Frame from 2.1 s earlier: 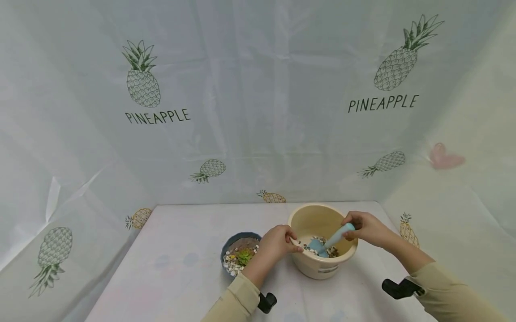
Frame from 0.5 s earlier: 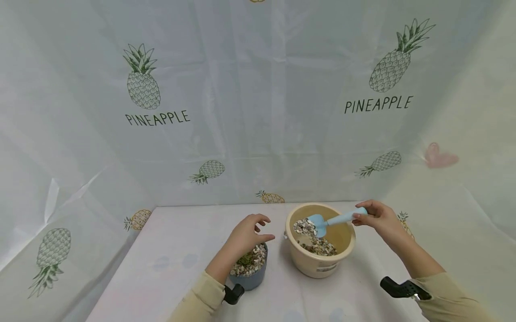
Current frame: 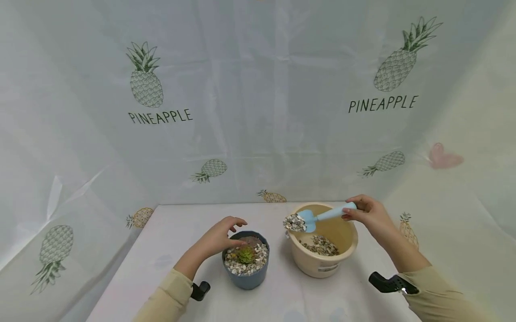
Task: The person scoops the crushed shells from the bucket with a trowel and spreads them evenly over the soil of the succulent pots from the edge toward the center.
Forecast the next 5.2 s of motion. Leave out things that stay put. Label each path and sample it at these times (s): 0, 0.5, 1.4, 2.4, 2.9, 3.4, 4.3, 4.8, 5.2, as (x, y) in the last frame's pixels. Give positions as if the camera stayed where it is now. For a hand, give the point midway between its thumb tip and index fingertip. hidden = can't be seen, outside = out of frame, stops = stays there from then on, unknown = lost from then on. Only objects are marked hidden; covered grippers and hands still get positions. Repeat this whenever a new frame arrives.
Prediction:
light blue trowel: (316, 218) (298, 225) (285, 237) (278, 238) (272, 239) (262, 241) (253, 244) (253, 246) (249, 241)
left hand: (247, 237) (231, 257) (234, 258) (234, 260) stops
right hand: (349, 208) (329, 215) (314, 225) (306, 225) (299, 227) (285, 229) (269, 234) (268, 239) (262, 226)

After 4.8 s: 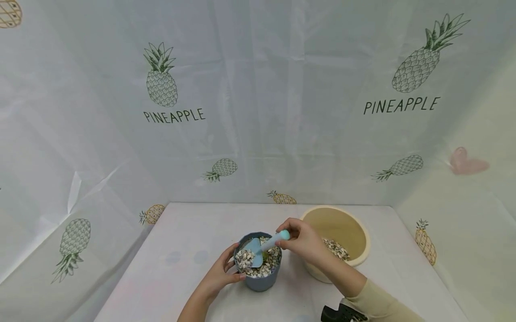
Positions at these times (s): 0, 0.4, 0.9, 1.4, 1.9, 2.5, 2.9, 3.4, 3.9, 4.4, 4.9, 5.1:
light blue trowel: (262, 248) (258, 242) (260, 238) (264, 233) (263, 232) (265, 232) (270, 231) (296, 225) (332, 220) (336, 238) (330, 239) (327, 244)
right hand: (278, 241) (271, 228) (272, 221) (277, 218) (274, 217) (279, 219) (287, 220) (320, 218) (362, 216) (355, 234) (346, 240) (344, 245)

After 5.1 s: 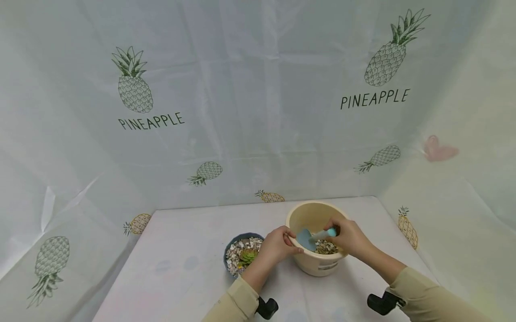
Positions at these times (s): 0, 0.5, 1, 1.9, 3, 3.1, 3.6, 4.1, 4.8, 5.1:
light blue trowel: (313, 238) (316, 242) (324, 243) (331, 239) (326, 226) (323, 225) (305, 230) (295, 234) (288, 238) (285, 237)
left hand: (301, 249) (301, 248) (301, 248) (299, 249) (236, 248) (234, 253) (236, 257) (243, 252) (236, 255) (234, 255)
right hand: (330, 238) (334, 240) (345, 238) (363, 231) (361, 218) (358, 218) (338, 220) (327, 223) (319, 226) (316, 226)

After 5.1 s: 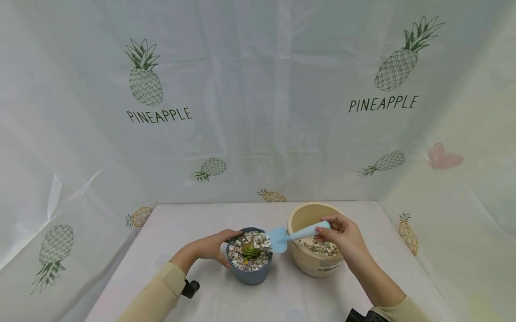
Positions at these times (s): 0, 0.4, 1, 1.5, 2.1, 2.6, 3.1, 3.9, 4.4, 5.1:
light blue trowel: (289, 237) (282, 241) (277, 246) (277, 250) (270, 252) (265, 252) (257, 246) (258, 254) (265, 246) (281, 257)
left hand: (236, 252) (236, 256) (238, 264) (239, 259) (239, 264) (238, 269) stops
right hand: (321, 228) (312, 235) (310, 244) (310, 248) (299, 248) (289, 246) (277, 238) (277, 248) (290, 240) (305, 245)

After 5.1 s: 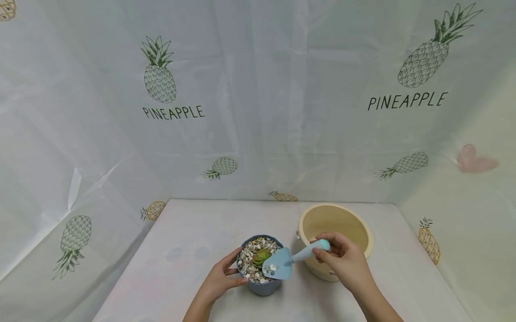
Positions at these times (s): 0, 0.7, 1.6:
light blue trowel: (292, 259) (286, 267) (277, 266)
right hand: (317, 249) (306, 258) (285, 265)

